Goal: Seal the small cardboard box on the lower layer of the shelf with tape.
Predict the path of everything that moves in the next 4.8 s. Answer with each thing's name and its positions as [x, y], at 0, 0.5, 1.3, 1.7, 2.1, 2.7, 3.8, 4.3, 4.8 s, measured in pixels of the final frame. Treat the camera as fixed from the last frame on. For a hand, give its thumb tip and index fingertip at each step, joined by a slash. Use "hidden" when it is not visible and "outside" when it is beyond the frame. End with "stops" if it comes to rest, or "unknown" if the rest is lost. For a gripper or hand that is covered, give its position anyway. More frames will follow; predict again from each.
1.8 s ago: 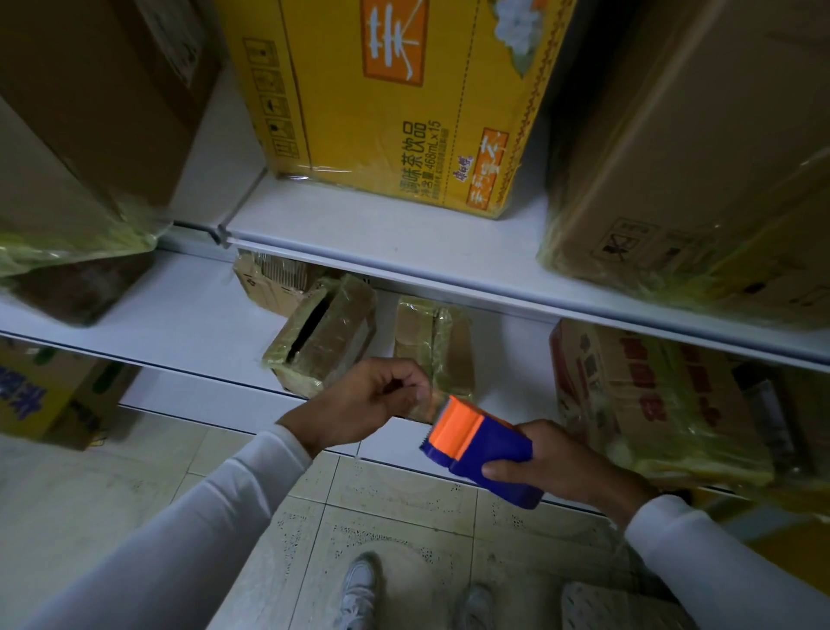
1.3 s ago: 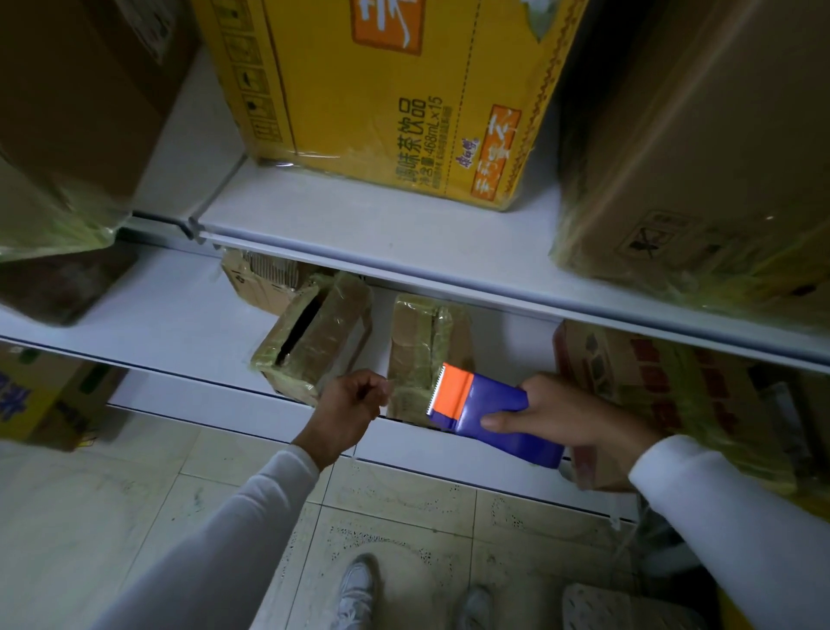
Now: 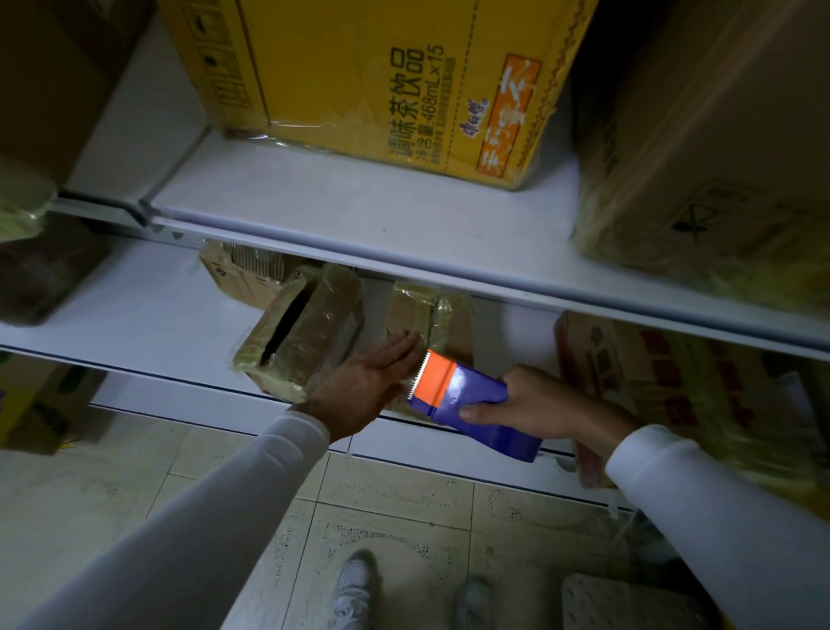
blue and orange tape dispenser: [472, 403] [528, 422] [531, 436] [516, 436] [505, 437] [535, 451] [319, 477] [289, 461] [262, 448]
small taped cardboard box with white label: [301, 333] [301, 333] [301, 333] [301, 333] [301, 333] [301, 333] [260, 362] [209, 360] [184, 359]
left hand: [403, 384]/[421, 342] [399, 372]/[423, 344] [428, 397]/[431, 332] [455, 398]/[464, 358] [462, 405]/[452, 342] [469, 396]/[463, 339] [232, 390]/[252, 320] [191, 380]/[210, 316] [187, 363]/[190, 300]
right hand: [458, 412]/[499, 412] [522, 434]/[558, 436] [517, 435]/[557, 454] [497, 431]/[530, 443] [488, 425]/[518, 457] [518, 448]/[555, 473] [307, 479]/[339, 525] [270, 464]/[311, 482] [238, 458]/[279, 463]

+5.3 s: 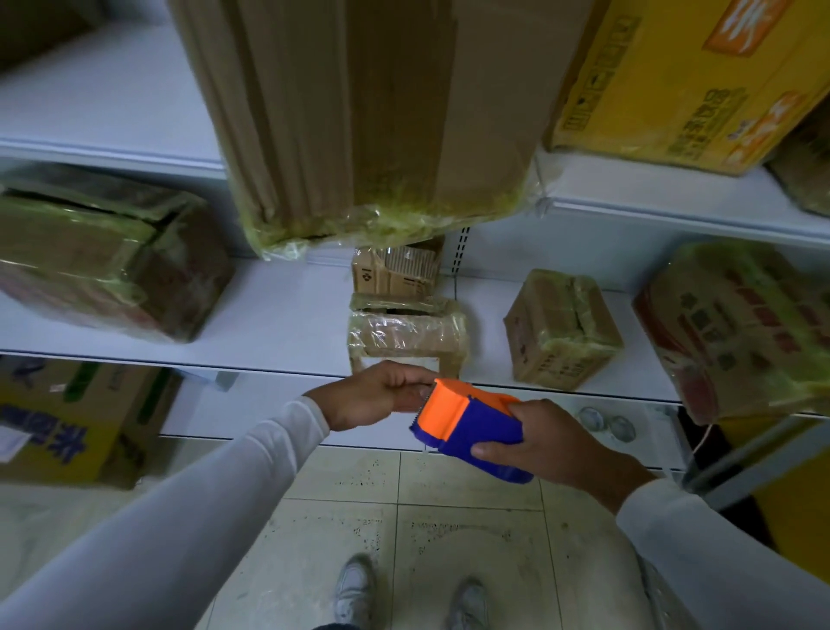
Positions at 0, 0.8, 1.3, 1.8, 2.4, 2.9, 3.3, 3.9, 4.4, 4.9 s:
blue and orange tape dispenser: [472, 429] [476, 366] [477, 315] [463, 313] [460, 322] [458, 327] [441, 334] [474, 342] [455, 372] [467, 385]
small taped cardboard box with white label: [407, 338] [407, 338] [407, 338] [407, 338] [407, 338] [404, 341] [395, 342] [370, 345] [346, 334] [348, 334]
left hand: [428, 395]/[449, 383] [377, 341]/[388, 345] [327, 310]/[334, 313] [326, 309]/[332, 311] [351, 324]/[349, 315] [364, 312]/[350, 302] [380, 310]/[375, 297] [353, 311]/[352, 289] [402, 330]/[408, 309] [409, 336]/[407, 304]
right hand: [471, 450]/[492, 437] [476, 379]/[490, 379] [475, 317]/[483, 325] [449, 317]/[479, 320] [444, 324]/[472, 325] [443, 330]/[463, 331] [426, 337]/[448, 340] [462, 345]/[483, 351] [443, 372]/[460, 382] [451, 385]/[475, 396]

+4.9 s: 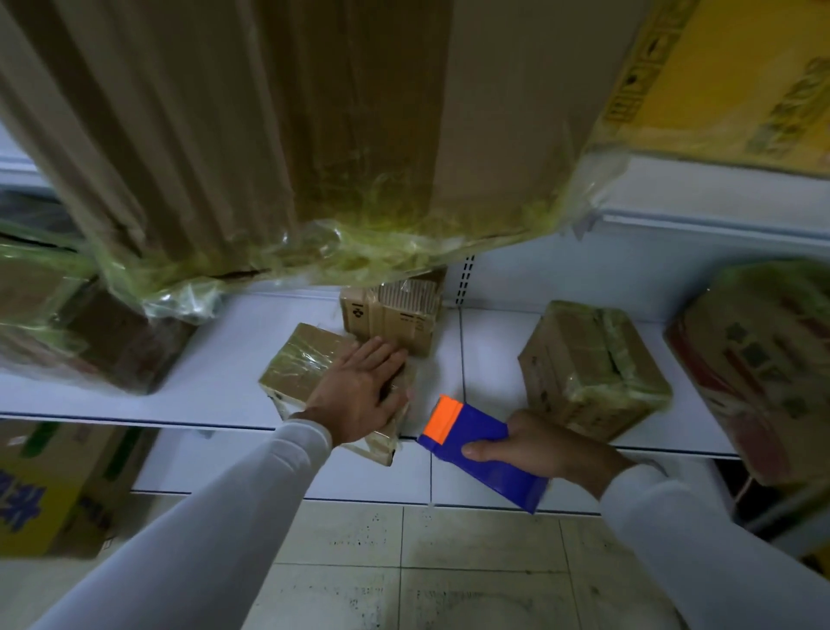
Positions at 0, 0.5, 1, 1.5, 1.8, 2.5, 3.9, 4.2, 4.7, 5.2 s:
blue and orange tape dispenser: [481, 449] [482, 453] [488, 456] [443, 487] [413, 495] [421, 451] [411, 423] [410, 425] [478, 425] [451, 418]
small taped cardboard box with white label: [331, 387] [331, 383] [356, 369] [351, 375] [351, 375] [351, 375] [353, 361] stops
left hand: [407, 386]/[404, 345] [416, 402]/[409, 354] [377, 426]/[413, 387] [357, 422]/[374, 393] [352, 456]/[372, 421] [287, 433]/[295, 446] [327, 420]/[330, 376] [340, 403]/[352, 371] [343, 401]/[360, 366] [387, 407]/[383, 372]
right hand: [461, 450]/[492, 463] [466, 453]/[503, 468] [480, 471]/[501, 469] [442, 512]/[454, 495] [415, 530]/[428, 497] [411, 470]/[433, 460] [395, 430]/[430, 425] [399, 435]/[437, 435] [464, 435]/[488, 432] [433, 426]/[458, 411]

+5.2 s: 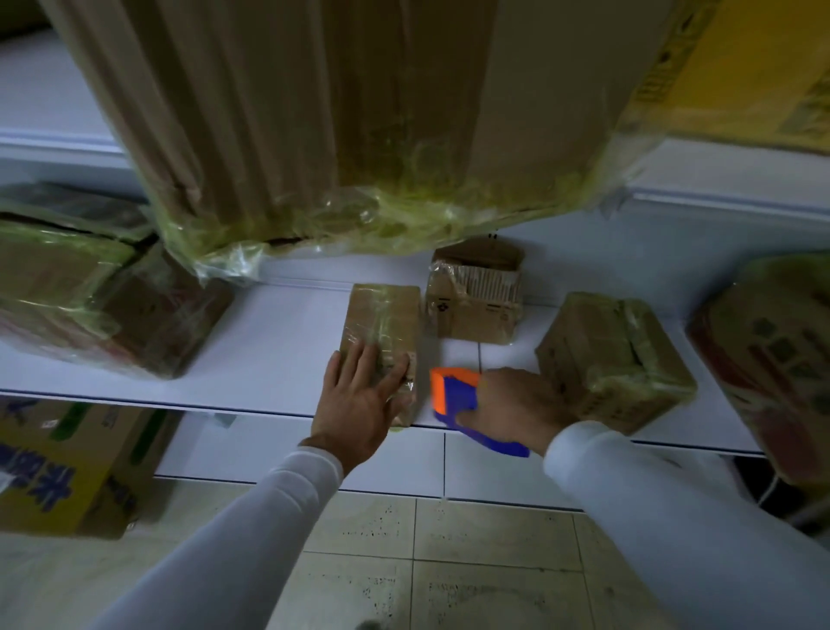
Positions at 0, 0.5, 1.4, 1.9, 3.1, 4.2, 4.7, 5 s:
blue and orange tape dispenser: [469, 407] [492, 419] [488, 416] [493, 392] [457, 444] [412, 464] [459, 395] [459, 392]
small taped cardboard box with white label: [380, 346] [370, 343] [338, 348] [325, 344] [361, 351] stops
left hand: [407, 394]/[402, 360] [390, 405]/[387, 353] [404, 372]/[411, 328] [375, 378]/[391, 355] [352, 392]/[354, 367] [359, 444]/[374, 454] [291, 373]/[303, 384] [305, 388]/[315, 397]
right hand: [452, 414]/[476, 400] [480, 420]/[507, 433] [481, 427]/[495, 417] [480, 391]/[505, 399] [456, 464]/[469, 455] [412, 487]/[421, 460] [455, 411]/[453, 386] [447, 409]/[457, 387]

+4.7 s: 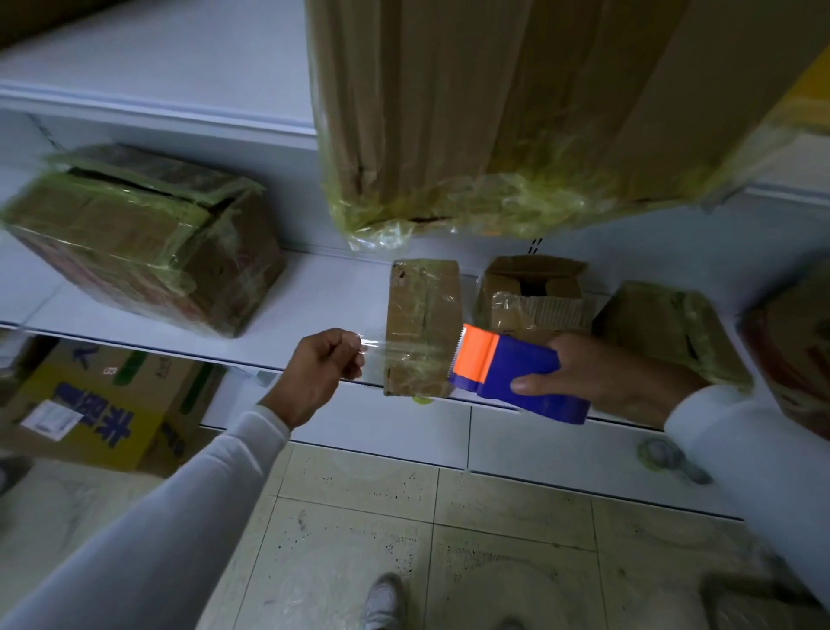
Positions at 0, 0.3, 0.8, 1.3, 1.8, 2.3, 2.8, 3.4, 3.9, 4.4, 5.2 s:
blue and orange tape dispenser: [516, 373] [513, 370] [499, 377] [469, 396] [514, 396] [489, 388] [539, 395] [615, 416] [641, 431] [653, 440] [637, 458]
small taped cardboard box with white label: [423, 326] [423, 326] [422, 322] [409, 326] [406, 326] [407, 323] [405, 318] [383, 308] stops
small cardboard box with torn corrugated flap: [533, 300] [533, 300] [533, 300] [533, 300] [533, 300] [533, 300] [533, 300] [533, 300] [536, 318] [533, 341] [555, 355]
left hand: [355, 340]/[364, 351] [362, 356]/[371, 365] [388, 356]/[395, 338] [379, 376]/[377, 339] [413, 369]/[426, 333] [438, 378]/[427, 346] [436, 363]/[425, 318] [490, 334]/[470, 266] [529, 351]/[526, 285] [525, 361]/[520, 303] [541, 386]/[533, 356]
right hand: [512, 387]/[509, 364] [502, 385]/[509, 365] [488, 390]/[499, 374] [459, 406]/[473, 404] [510, 406]/[521, 406] [475, 393]/[499, 388] [529, 398]/[555, 402] [608, 417]/[631, 429] [636, 436]/[657, 450] [651, 444]/[662, 454] [636, 472]/[654, 479]

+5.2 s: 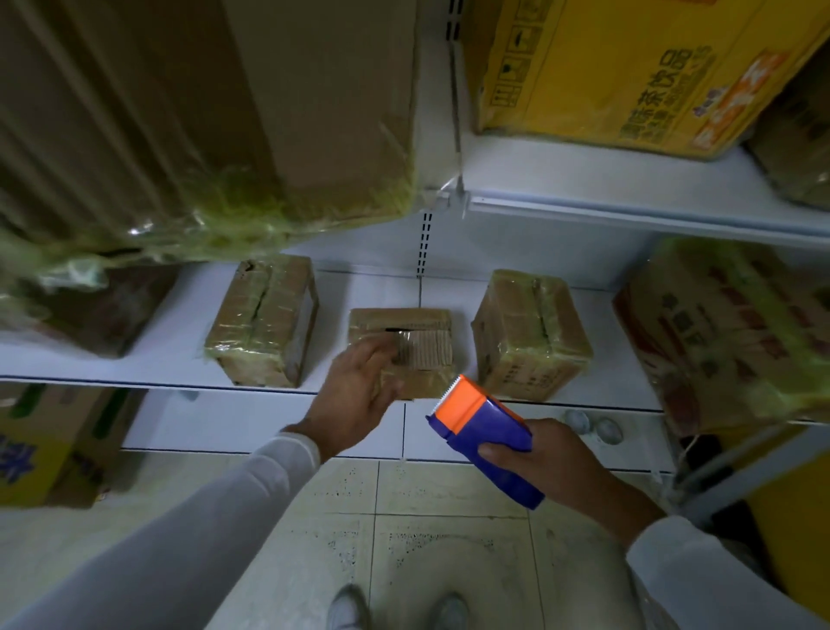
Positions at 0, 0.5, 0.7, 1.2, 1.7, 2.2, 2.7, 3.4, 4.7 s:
blue and orange tape dispenser: [484, 436] [436, 448] [440, 450] [439, 405] [448, 364] [454, 327] [480, 321] [468, 333] [461, 381]
left hand: [399, 379]/[396, 352] [393, 408]/[415, 399] [391, 413]/[407, 414] [373, 385]/[383, 396] [314, 345]/[320, 358] [326, 321]/[330, 331] [325, 326]/[330, 336] [342, 340]/[349, 346] [382, 341]/[390, 318]
right hand: [479, 449]/[499, 454] [434, 469]/[450, 461] [443, 470]/[454, 459] [440, 417]/[452, 411] [452, 378]/[454, 374] [453, 330]/[459, 337] [478, 327]/[499, 332] [451, 338]/[485, 337] [455, 382]/[470, 395]

